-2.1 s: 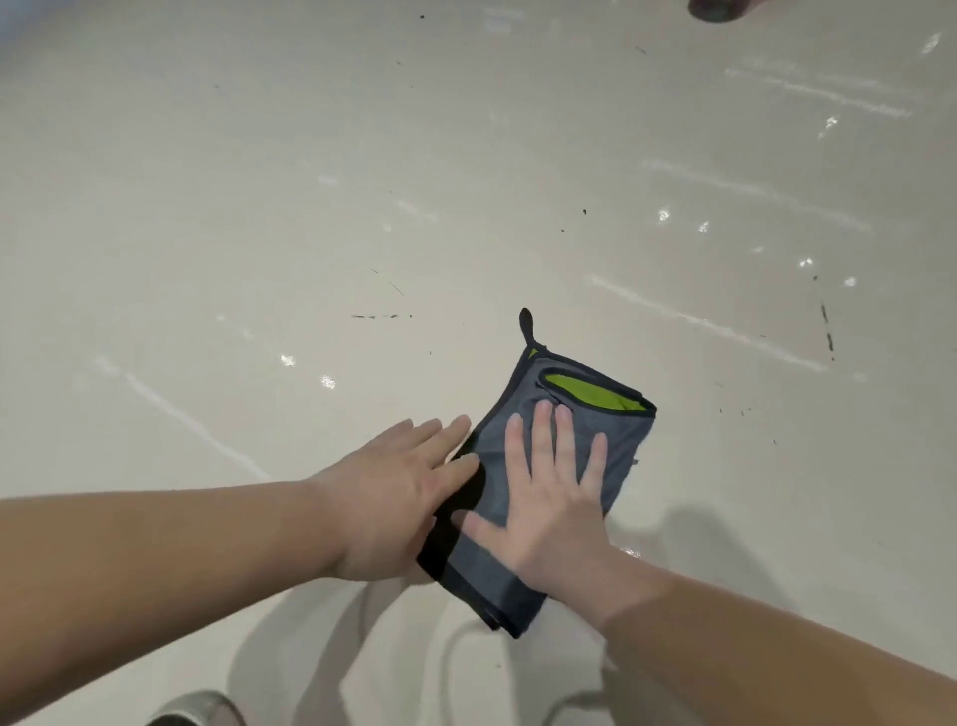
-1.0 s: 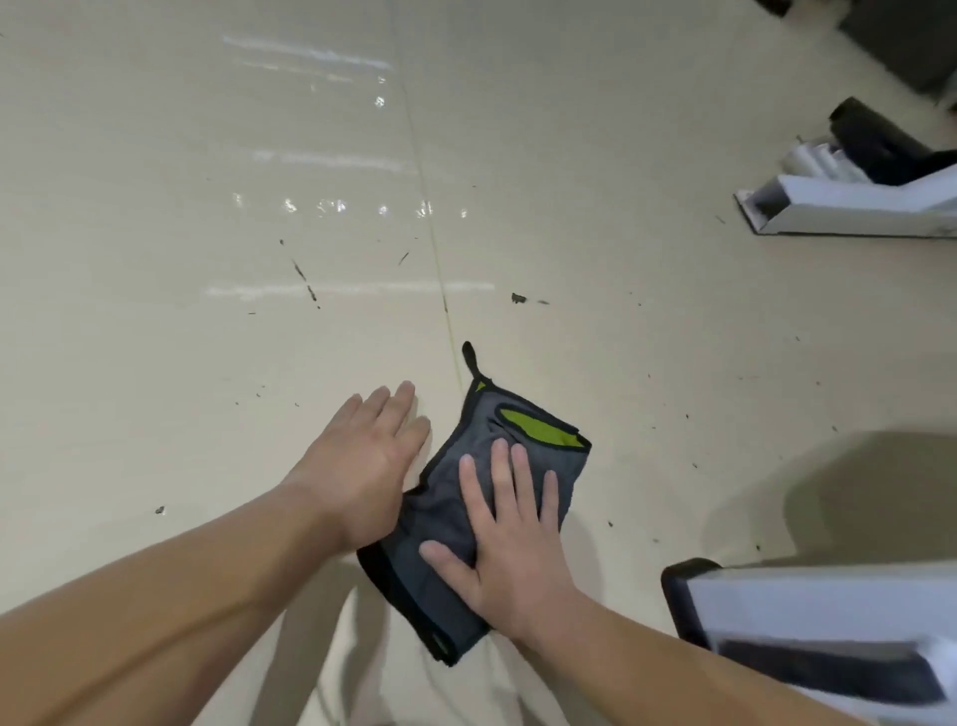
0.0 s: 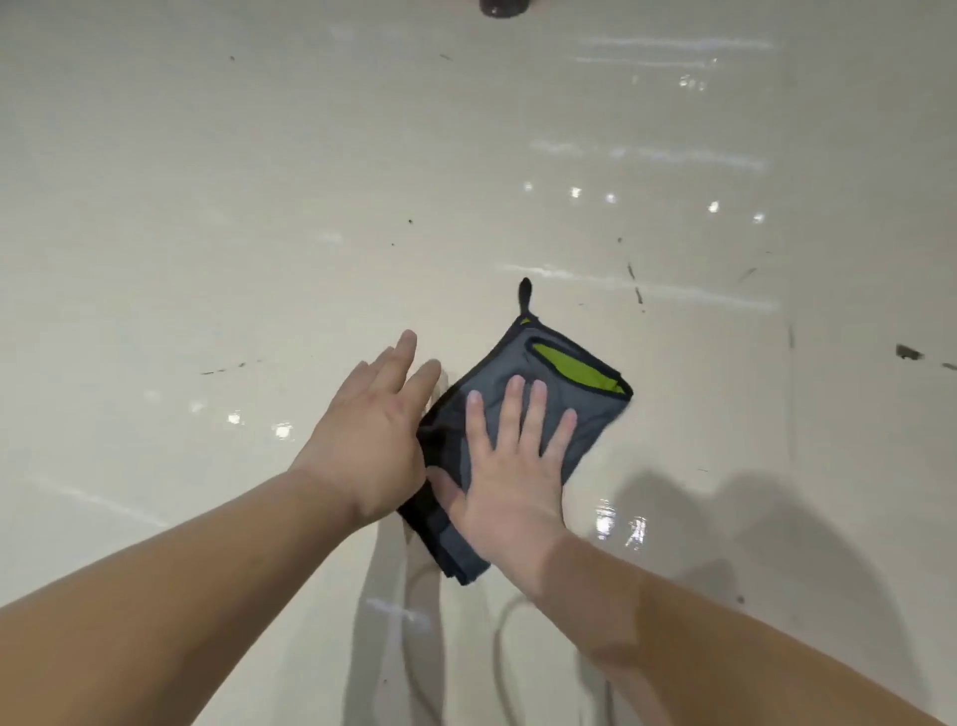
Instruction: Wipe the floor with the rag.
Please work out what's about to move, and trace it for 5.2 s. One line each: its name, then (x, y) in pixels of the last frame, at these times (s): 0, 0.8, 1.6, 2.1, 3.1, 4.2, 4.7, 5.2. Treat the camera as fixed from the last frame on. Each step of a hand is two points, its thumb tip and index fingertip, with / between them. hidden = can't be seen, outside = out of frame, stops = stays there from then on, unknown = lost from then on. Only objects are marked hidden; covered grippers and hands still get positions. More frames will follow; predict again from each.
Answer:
gray and green rag: (508, 437) (367, 531) (323, 557) (537, 631) (392, 719) outside outside outside
left hand: (399, 429)/(431, 353) (410, 548)/(408, 466) (214, 506)/(244, 471) (408, 652)/(448, 587) (240, 680)/(307, 621) outside/(222, 723) outside/(20, 652) outside/(136, 683)
right hand: (434, 463)/(479, 389) (402, 559)/(413, 523) (272, 596)/(322, 503) (485, 655)/(553, 570) outside/(384, 664) (194, 719)/(240, 688) (97, 649)/(135, 612) (58, 593)/(85, 595)

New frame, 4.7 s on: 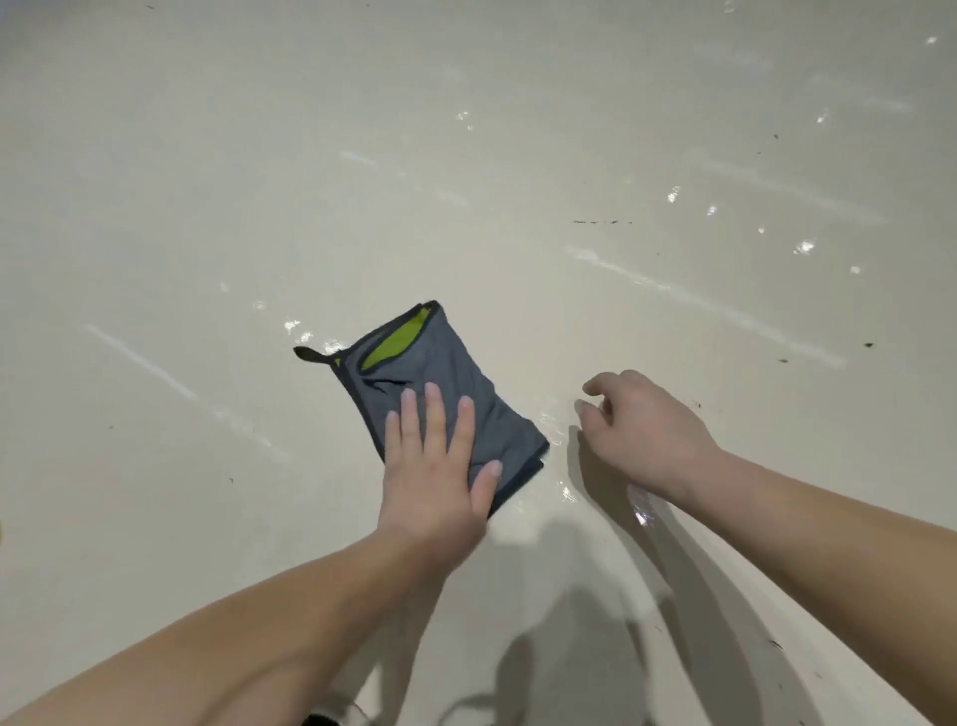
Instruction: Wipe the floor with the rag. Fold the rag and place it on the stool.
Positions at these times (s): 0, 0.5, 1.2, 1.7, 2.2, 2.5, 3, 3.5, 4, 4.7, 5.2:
gray and green rag: (438, 418) (531, 500) (277, 449) (136, 488) (122, 512) (178, 557) (458, 563) (473, 542) (473, 543) (383, 430) (422, 453)
left hand: (488, 458)/(456, 399) (589, 519)/(562, 449) (319, 431)/(278, 397) (176, 465)/(135, 432) (159, 466)/(96, 470) (205, 504)/(144, 522) (525, 550)/(458, 497) (419, 453)/(414, 458) (401, 463)/(377, 428) (322, 391)/(293, 379) (375, 450)/(337, 408)
right hand: (589, 400)/(584, 388) (536, 351)/(540, 363) (331, 378)/(333, 373) (219, 417)/(232, 419) (244, 406)/(251, 398) (376, 429)/(383, 444) (477, 436)/(489, 454) (483, 423)/(476, 413) (441, 440)/(444, 425) (411, 350)/(403, 340) (449, 400)/(464, 377)

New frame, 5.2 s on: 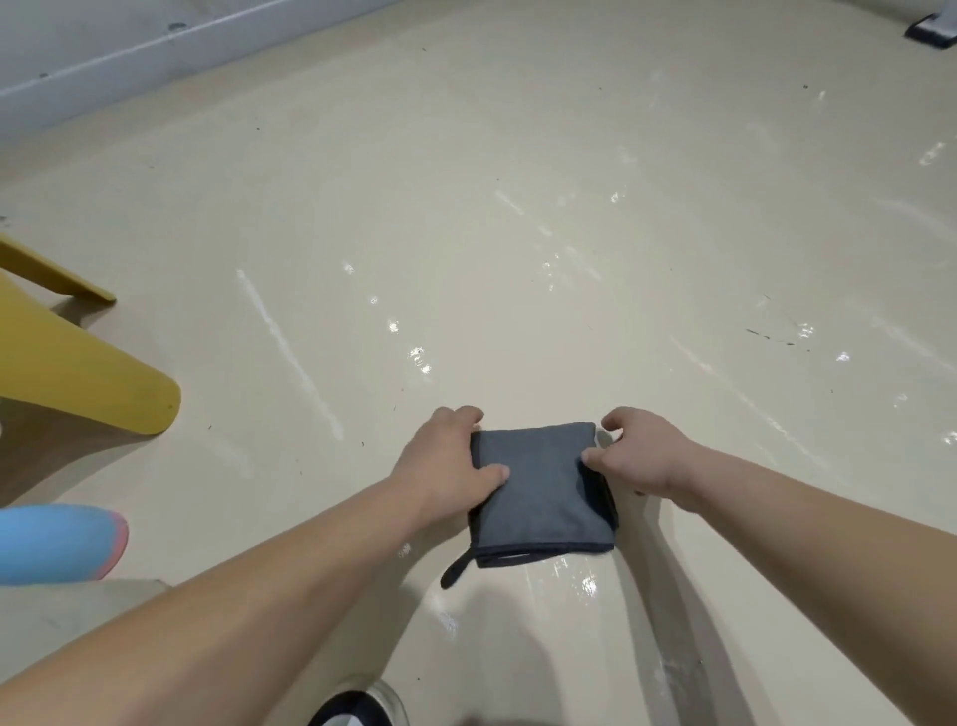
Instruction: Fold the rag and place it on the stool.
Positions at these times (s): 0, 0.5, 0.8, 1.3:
gray and green rag: (540, 491) (522, 471) (456, 462) (138, 262)
left hand: (503, 470)/(476, 418) (484, 465)/(464, 456) (423, 452)/(425, 453) (68, 269)/(75, 239)
right hand: (585, 452)/(600, 437) (536, 435)/(557, 434) (466, 400)/(503, 403) (174, 229)/(168, 209)

